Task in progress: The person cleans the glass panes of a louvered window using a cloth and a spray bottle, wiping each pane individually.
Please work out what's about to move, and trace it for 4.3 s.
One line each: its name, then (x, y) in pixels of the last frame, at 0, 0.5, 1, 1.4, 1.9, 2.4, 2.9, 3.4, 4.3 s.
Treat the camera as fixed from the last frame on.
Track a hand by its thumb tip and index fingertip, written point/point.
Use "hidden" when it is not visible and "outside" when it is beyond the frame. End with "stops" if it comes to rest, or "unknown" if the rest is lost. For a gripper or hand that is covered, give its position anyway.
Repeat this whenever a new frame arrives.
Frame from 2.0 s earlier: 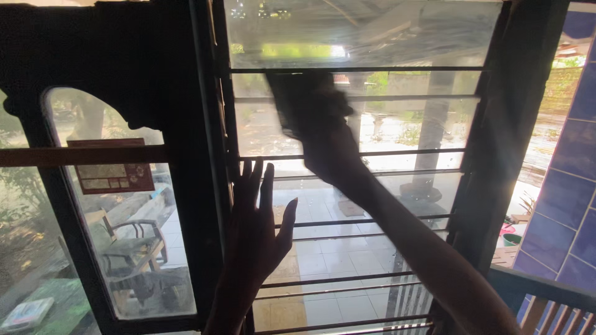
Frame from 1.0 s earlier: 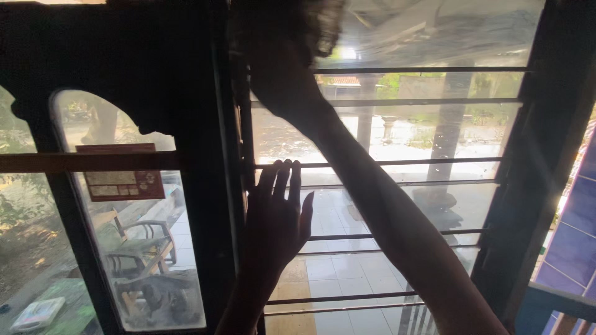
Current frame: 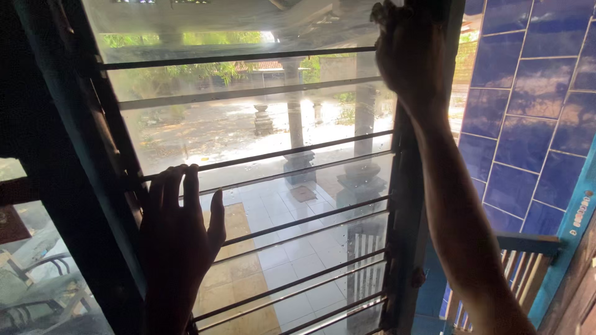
gray-brown checked cloth: (400, 20) (471, 137) (279, 124) (194, 137) (391, 112) (192, 117) (318, 127) (315, 137) (416, 180)
left hand: (219, 193)/(191, 170) (218, 200)/(188, 175) (218, 213)/(193, 181) (175, 239)/(152, 199) (206, 235)/(184, 201) (171, 261)/(142, 225) (195, 251)/(175, 216) (211, 253)/(193, 214) (214, 247)/(199, 210)
right hand: (391, 28)/(389, 30) (427, 153)/(443, 143) (260, 158)/(245, 130) (176, 175)/(151, 173) (380, 126)/(366, 112) (188, 156)/(152, 136) (315, 152)/(293, 143) (302, 167)/(289, 142) (372, 185)/(375, 158)

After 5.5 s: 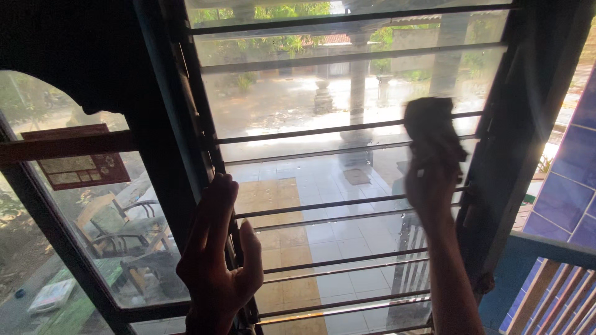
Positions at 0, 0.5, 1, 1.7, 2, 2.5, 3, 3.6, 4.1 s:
gray-brown checked cloth: (433, 128) (264, 166) (426, 171) (255, 173) (413, 147) (342, 165) (279, 195) (477, 223) (342, 213)
left hand: (243, 221)/(232, 186) (237, 229)/(227, 187) (273, 220)/(268, 181) (253, 222)/(245, 188) (269, 219)/(264, 185) (235, 238)/(221, 204) (250, 242)/(238, 206) (280, 250)/(273, 219) (230, 279)/(217, 247)
right hand: (418, 148)/(416, 133) (248, 209)/(245, 198) (404, 194)/(394, 188) (239, 219)/(234, 208) (389, 175)/(386, 157) (314, 193)/(304, 176) (282, 221)/(277, 218) (454, 235)/(476, 214) (312, 234)/(306, 220)

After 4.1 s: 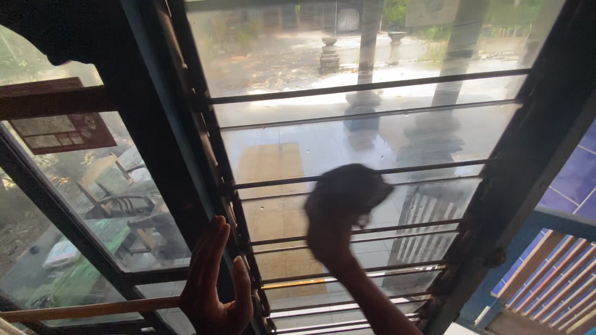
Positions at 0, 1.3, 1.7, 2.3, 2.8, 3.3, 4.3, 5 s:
gray-brown checked cloth: (350, 191) (276, 196) (406, 186) (343, 187) (373, 178) (443, 208) (366, 329) outside
left hand: (236, 259)/(222, 227) (234, 266)/(221, 232) (259, 252)/(251, 220) (257, 267)/(245, 236) (258, 265)/(246, 231) (283, 264)/(276, 235) (335, 303)/(341, 304) outside/(332, 317)
right hand: (319, 212)/(313, 198) (251, 225)/(251, 205) (398, 196)/(382, 184) (301, 210)/(306, 187) (368, 191)/(354, 179) (440, 238)/(432, 225) (392, 297)/(375, 302) outside/(375, 310)

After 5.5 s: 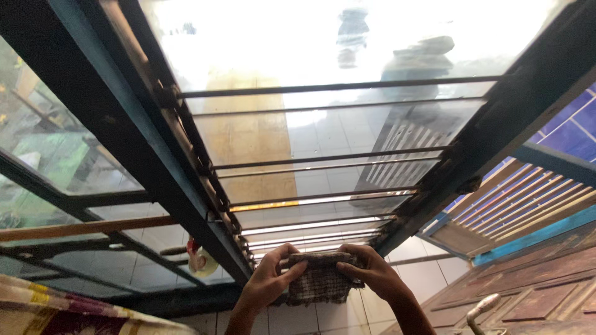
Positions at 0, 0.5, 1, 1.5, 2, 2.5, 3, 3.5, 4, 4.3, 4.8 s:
gray-brown checked cloth: (319, 276) (314, 275) (312, 279) (311, 281) (314, 260) (331, 271) (486, 148) (259, 122) (433, 119) (423, 113) (254, 127)
left hand: (305, 265)/(303, 263) (287, 253)/(303, 252) (286, 270)/(295, 263) (288, 265)/(287, 273) (304, 270)/(299, 256) (314, 258)/(314, 255) (293, 236)/(293, 234) (258, 250)/(259, 245) (263, 247)/(263, 244) (269, 248)/(268, 244) (269, 247)/(269, 243)
right hand: (339, 267)/(336, 262) (336, 273)/(321, 263) (335, 299)/(321, 264) (340, 263)/(324, 274) (322, 287)/(330, 254) (354, 274)/(349, 260) (461, 157)/(476, 141) (237, 137)/(224, 126) (422, 129)/(425, 111) (391, 135)/(403, 112) (268, 165)/(254, 154)

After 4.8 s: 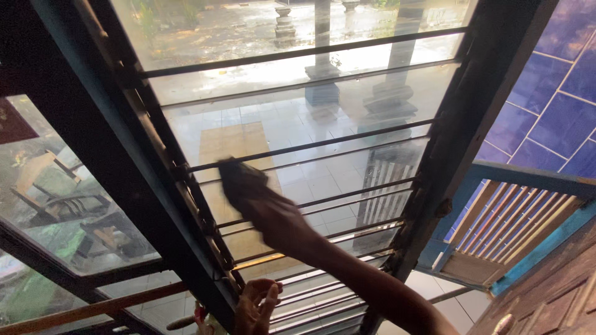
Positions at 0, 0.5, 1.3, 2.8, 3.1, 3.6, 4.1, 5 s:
gray-brown checked cloth: (242, 181) (451, 123) (357, 112) (381, 67) (231, 114) (393, 252) (343, 166) (387, 168)
left hand: (274, 289)/(273, 286) (280, 288)/(280, 285) (276, 287)/(273, 285) (261, 283)/(255, 279) (262, 285)/(259, 281) (286, 281)/(284, 276) (271, 296)/(266, 289) (245, 293)/(222, 269)
right hand: (259, 211)/(245, 204) (431, 132)/(436, 114) (349, 144)/(342, 123) (371, 74)/(387, 46) (231, 160)/(211, 148) (419, 250)/(402, 245) (316, 190)/(324, 173) (369, 176)/(380, 169)

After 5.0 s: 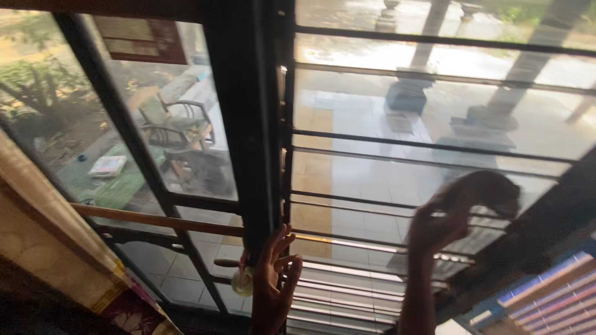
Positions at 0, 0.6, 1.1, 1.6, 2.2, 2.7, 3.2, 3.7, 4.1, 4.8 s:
gray-brown checked cloth: (480, 194) (345, 173) (495, 190) (489, 231) (515, 261) (514, 285) (513, 289) (501, 287) (541, 211) (398, 170)
clear spray bottle with red trigger: (243, 278) (243, 278) (243, 278) (245, 271) (297, 305) (373, 327) outside outside outside (305, 286)
left hand: (298, 258)/(283, 228) (256, 266)/(245, 245) (236, 275)/(228, 256) (246, 267)/(242, 257) (276, 272)/(267, 261) (397, 316)/(378, 306) outside/(434, 323) outside/(411, 324) outside/(354, 318) (310, 259)/(308, 252)
right hand: (454, 195)/(470, 192) (344, 197)/(331, 181) (499, 201)/(507, 192) (497, 248)/(515, 243) (533, 282)/(533, 269) (536, 305)/(539, 292) (538, 310)/(533, 294) (520, 304)/(517, 292) (508, 220)/(518, 212) (386, 199)/(383, 174)

